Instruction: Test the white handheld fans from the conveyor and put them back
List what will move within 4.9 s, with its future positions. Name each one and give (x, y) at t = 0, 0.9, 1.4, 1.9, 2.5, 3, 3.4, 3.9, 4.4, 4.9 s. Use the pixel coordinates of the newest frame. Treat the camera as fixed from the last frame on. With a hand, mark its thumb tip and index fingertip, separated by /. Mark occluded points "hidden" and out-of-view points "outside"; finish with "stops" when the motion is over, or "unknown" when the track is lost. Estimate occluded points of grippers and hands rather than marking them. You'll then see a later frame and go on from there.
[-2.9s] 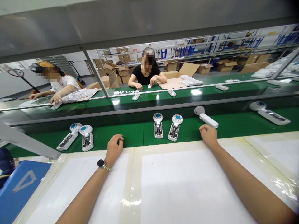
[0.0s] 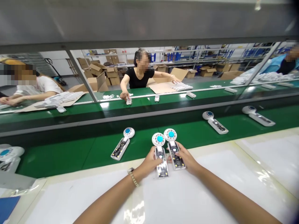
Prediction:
white handheld fan with blue center: (174, 149) (191, 172) (193, 169) (191, 166) (193, 164) (193, 164) (192, 163) (218, 181) (194, 143) (181, 146)
white handheld fan with blue center: (160, 155) (160, 155) (162, 156) (162, 157) (165, 158) (166, 159) (168, 161) (163, 174) (142, 143) (134, 153)
left hand: (165, 161)/(162, 149) (164, 159)/(161, 150) (164, 159)/(162, 150) (163, 161)/(161, 150) (166, 164)/(162, 150) (165, 164)/(162, 150) (165, 164)/(162, 150) (147, 141)/(159, 155) (139, 140)/(132, 132) (146, 145)/(144, 139)
right hand: (175, 153)/(173, 143) (174, 154)/(172, 143) (174, 155)/(172, 143) (174, 154)/(171, 143) (176, 158)/(172, 143) (176, 158)/(173, 143) (176, 158)/(173, 142) (192, 136)/(181, 151) (183, 137)/(185, 125) (217, 130)/(215, 126)

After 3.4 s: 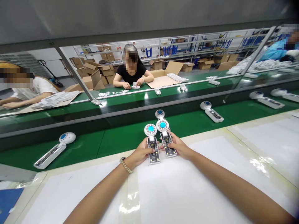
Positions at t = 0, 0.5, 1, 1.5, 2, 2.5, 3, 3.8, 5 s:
white handheld fan with blue center: (166, 138) (178, 144) (173, 124) (162, 128) stops
white handheld fan with blue center: (153, 143) (142, 152) (129, 130) (44, 153) stops
white handheld fan with blue center: (161, 117) (161, 117) (161, 117) (161, 117) (133, 128) (128, 127) (137, 133) (150, 143) (151, 143)
white handheld fan with blue center: (212, 112) (212, 112) (212, 112) (212, 112) (183, 118) (193, 118) (169, 135) (167, 139) (166, 139)
left hand: (157, 151)/(155, 140) (140, 132)/(151, 144) (133, 132)/(126, 125) (139, 136)/(137, 131) (136, 134)/(131, 130) (133, 133)/(122, 128) (144, 137)/(140, 131) (153, 146)/(151, 138) (155, 148)/(152, 139)
right hand: (167, 145)/(165, 132) (182, 124)/(172, 139) (174, 127)/(177, 116) (208, 119)/(206, 115) (184, 122)/(185, 121) (183, 125)/(184, 118) (169, 135)/(168, 130) (165, 141)/(165, 134) (165, 141)/(165, 134)

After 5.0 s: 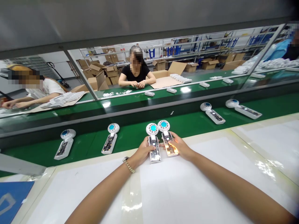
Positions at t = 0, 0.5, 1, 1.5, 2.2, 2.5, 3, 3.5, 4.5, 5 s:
white handheld fan with blue center: (154, 142) (154, 142) (154, 142) (154, 142) (155, 141) (152, 148) (135, 136) (136, 126) (110, 143) (110, 143)
white handheld fan with blue center: (168, 138) (169, 138) (168, 138) (169, 138) (169, 137) (176, 143) (190, 122) (160, 128) stops
white handheld fan with blue center: (213, 114) (213, 114) (213, 114) (213, 114) (213, 114) (213, 114) (213, 114) (213, 114) (149, 127) (149, 127)
white handheld fan with blue center: (244, 109) (244, 109) (244, 109) (244, 109) (244, 109) (244, 109) (244, 109) (194, 116) (186, 128) (215, 138)
left hand: (157, 147)/(154, 138) (159, 149)/(155, 138) (158, 149)/(155, 138) (158, 149)/(155, 138) (158, 149)/(156, 138) (150, 135)/(156, 139) (138, 129)/(136, 129) (141, 135)/(143, 131) (150, 130)/(146, 128) (153, 129)/(149, 125)
right hand: (167, 141)/(167, 133) (167, 140)/(167, 133) (168, 144)/(167, 133) (168, 143)/(167, 133) (169, 143)/(167, 132) (178, 129)/(170, 138) (187, 122)/(187, 122) (195, 120)/(195, 115) (181, 128)/(177, 127) (180, 133)/(177, 127)

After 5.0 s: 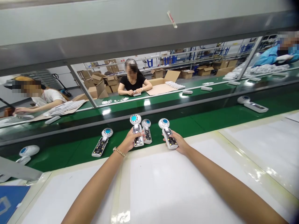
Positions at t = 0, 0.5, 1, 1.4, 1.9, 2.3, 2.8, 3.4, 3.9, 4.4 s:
white handheld fan with blue center: (137, 131) (149, 142) stops
white handheld fan with blue center: (168, 134) (155, 139) (148, 138) (147, 137) (149, 137) (150, 136) (152, 137) (153, 136) stops
left hand: (144, 133)/(141, 130) (154, 146)/(152, 139) stops
right hand: (169, 136)/(166, 131) (163, 143)/(162, 136) (162, 143)/(161, 137) (162, 144)/(160, 136) (162, 144)/(160, 136) (162, 143)/(160, 136) (162, 143)/(161, 136) (162, 145)/(162, 136) stops

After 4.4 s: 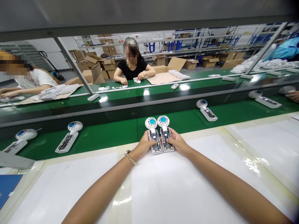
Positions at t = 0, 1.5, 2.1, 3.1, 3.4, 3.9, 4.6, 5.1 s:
white handheld fan with blue center: (154, 136) (126, 128) (26, 146) stops
white handheld fan with blue center: (166, 134) (144, 125) (119, 129) stops
white handheld fan with blue center: (206, 111) (206, 111) (172, 115) (148, 145) (147, 145) (148, 144) stops
left hand: (157, 142)/(154, 132) (132, 126)/(124, 121) (146, 137)/(148, 128) (148, 136)/(152, 126) stops
right hand: (165, 140)/(165, 129) (156, 122)/(160, 113) (174, 119)/(178, 117) (154, 146)/(151, 139) (153, 146)/(150, 139) (154, 146)/(151, 139) (155, 149)/(150, 138) (155, 149)/(150, 138)

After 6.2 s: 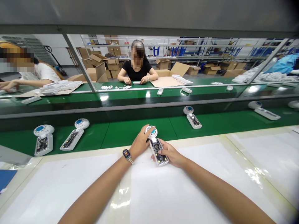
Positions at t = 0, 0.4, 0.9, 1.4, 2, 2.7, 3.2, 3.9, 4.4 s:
white handheld fan with blue center: (157, 146) (160, 135) (152, 124) stops
white handheld fan with blue center: (192, 118) (192, 118) (192, 118) (169, 121) (145, 135) (144, 143) (145, 142) (151, 140) (155, 140)
left hand: (150, 139)/(155, 128) (150, 138)/(150, 124) (150, 138)/(151, 126) (150, 139)/(151, 128) (146, 134)/(151, 124) stops
right hand: (158, 152)/(153, 141) (164, 141)/(162, 129) (166, 125)/(167, 123) (174, 123)/(178, 119) (159, 146)/(155, 135) (155, 143)/(152, 140) (155, 143)/(152, 140) (157, 146)/(152, 141) (157, 146)/(152, 141)

